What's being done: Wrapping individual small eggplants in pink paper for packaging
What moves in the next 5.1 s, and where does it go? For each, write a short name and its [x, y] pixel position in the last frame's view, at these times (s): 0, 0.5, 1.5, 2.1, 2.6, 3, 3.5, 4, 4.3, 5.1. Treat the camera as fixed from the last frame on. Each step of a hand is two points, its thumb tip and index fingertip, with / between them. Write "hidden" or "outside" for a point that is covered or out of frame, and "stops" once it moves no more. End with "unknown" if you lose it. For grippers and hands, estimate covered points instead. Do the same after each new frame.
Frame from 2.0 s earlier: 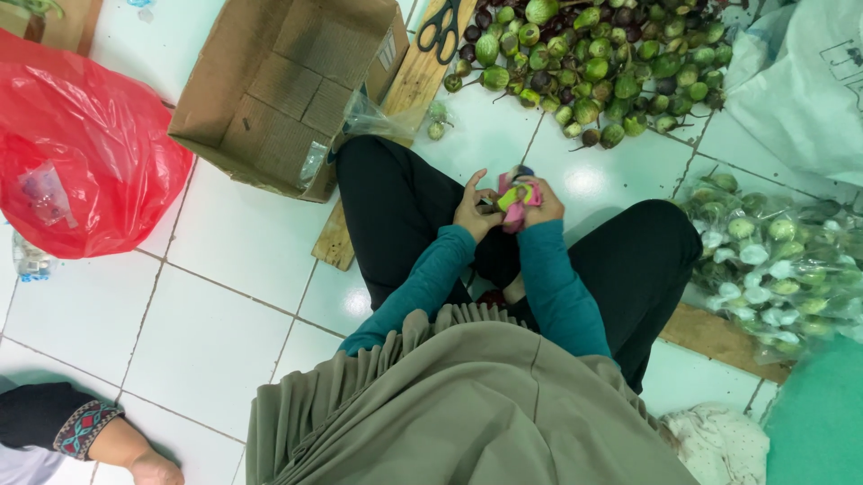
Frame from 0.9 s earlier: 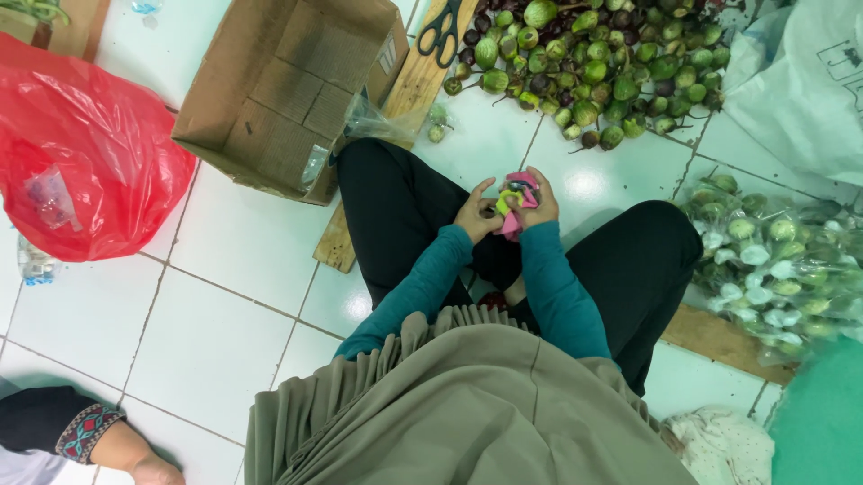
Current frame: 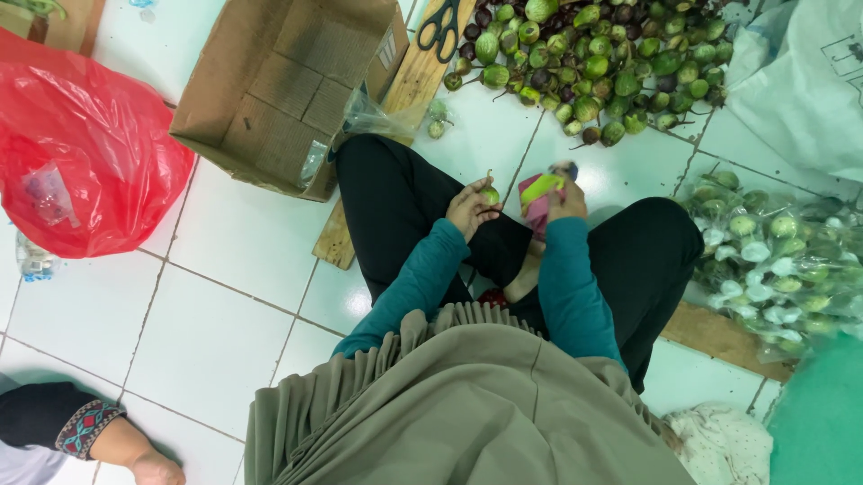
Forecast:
pink and yellow patterned cloth: [542, 193] [519, 165] [507, 224] [539, 156] [549, 121] [558, 190] [619, 154] [521, 204] [559, 198] [562, 199]
small green eggplant: [488, 197] [491, 208] [474, 195] [475, 194] [473, 184] [480, 187] [481, 184] [513, 187] [534, 188] [516, 181]
left hand: [487, 197]/[489, 180] [491, 209]/[492, 191] [473, 196]/[469, 180] [475, 196]/[470, 180] [474, 187]/[469, 173] [481, 187]/[476, 172] [481, 185]/[476, 170] [514, 185]/[520, 184] [531, 186]/[531, 178] [524, 193]/[508, 150]
right hand: [553, 186]/[559, 174] [524, 164]/[524, 139] [515, 223]/[490, 215] [537, 172]/[520, 143] [554, 131]/[547, 103] [549, 193]/[545, 173] [641, 135]/[644, 129] [536, 197]/[518, 181] [582, 176]/[573, 172] [588, 168]/[576, 183]

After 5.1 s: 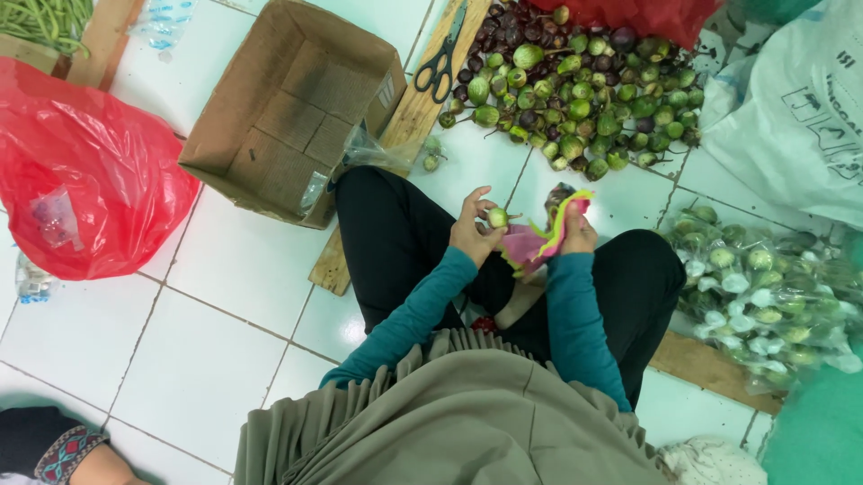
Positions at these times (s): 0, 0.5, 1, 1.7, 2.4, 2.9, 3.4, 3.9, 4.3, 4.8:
pink and yellow patterned cloth: [543, 234] [520, 228] [502, 228] [503, 231] [514, 236] [502, 242] [491, 236] [498, 237] [518, 237] [518, 236]
small green eggplant: [498, 217] [506, 233] hidden hidden [497, 227] hidden hidden hidden [482, 233] [501, 237]
left hand: [505, 229]/[490, 188] [505, 242]/[504, 199] [498, 253]/[499, 197] [493, 258]/[495, 196] [500, 247]/[489, 194] [490, 233]/[468, 204] [486, 229]/[475, 216] [499, 242]/[474, 207] [496, 239]/[473, 205] [507, 240]/[489, 213]
right hand: [567, 206]/[557, 220] [532, 208]/[520, 218] [504, 223]/[507, 230] [498, 228]/[504, 226] [513, 219]/[515, 239] [501, 232]/[499, 225] [485, 239]/[494, 221] [496, 228]/[490, 225] [516, 225]/[516, 220] [513, 224]/[525, 210]

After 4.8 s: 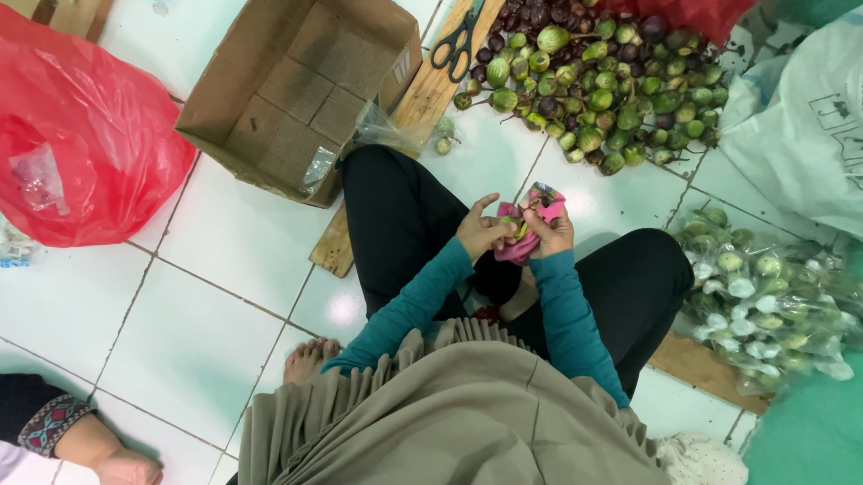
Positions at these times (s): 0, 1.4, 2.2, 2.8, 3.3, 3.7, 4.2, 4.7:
pink and yellow patterned cloth: [527, 224] [508, 219] [490, 207] [525, 206] [511, 228] [506, 221] [507, 224] [502, 229]
small green eggplant: [508, 224] hidden hidden [450, 193] [496, 213] [500, 220] [504, 229] [498, 225]
left hand: [515, 228]/[497, 198] [508, 225]/[499, 204] [493, 219]/[481, 201] [461, 195]/[454, 180] [506, 212]/[508, 200] [509, 220]/[511, 218] [507, 218]/[508, 219] [496, 211]/[504, 225]
right hand: [523, 212]/[536, 197] [506, 210]/[523, 183] [507, 220]/[517, 189] [568, 204]/[569, 207] [502, 220]/[518, 202] [519, 205]/[520, 208] [516, 207]/[519, 206] [513, 208]/[517, 219]

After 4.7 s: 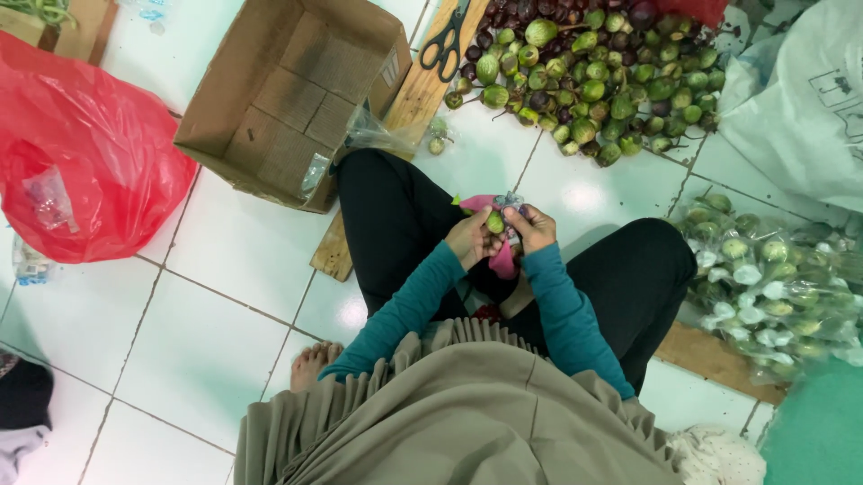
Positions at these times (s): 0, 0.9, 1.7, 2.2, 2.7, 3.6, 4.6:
pink and yellow patterned cloth: [499, 226] [503, 224] [512, 218] [504, 216] [506, 205] [506, 215] [503, 223]
left hand: [492, 208]/[501, 222] [505, 217]/[506, 215] [504, 213]/[503, 205] [489, 200]/[490, 203] [496, 208]/[493, 210] [506, 220]/[501, 202] [497, 223]/[492, 182]
right hand: [508, 205]/[513, 216] [509, 201]/[517, 220] [529, 192]/[533, 210] [507, 217]/[513, 220] [503, 222]/[504, 207] [518, 201]/[516, 215] [500, 208]/[509, 224]

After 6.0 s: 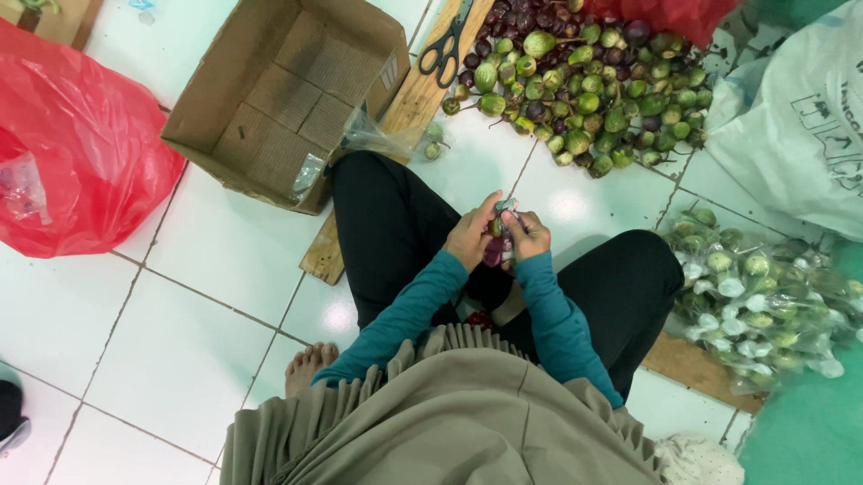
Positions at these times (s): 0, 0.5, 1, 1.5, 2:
pink and yellow patterned cloth: [502, 232] [502, 241] [521, 222] stops
small green eggplant: [495, 226] [499, 228] [490, 215] [513, 216] [530, 207]
left hand: [490, 234]/[497, 193] [498, 239]/[492, 194] [491, 229]/[476, 193] [371, 136]/[347, 123] [473, 151]/[475, 150]
right hand: [502, 213]/[504, 224] [501, 211]/[504, 222] [491, 233]/[476, 210] [501, 218]/[512, 198] [531, 211]/[536, 202]

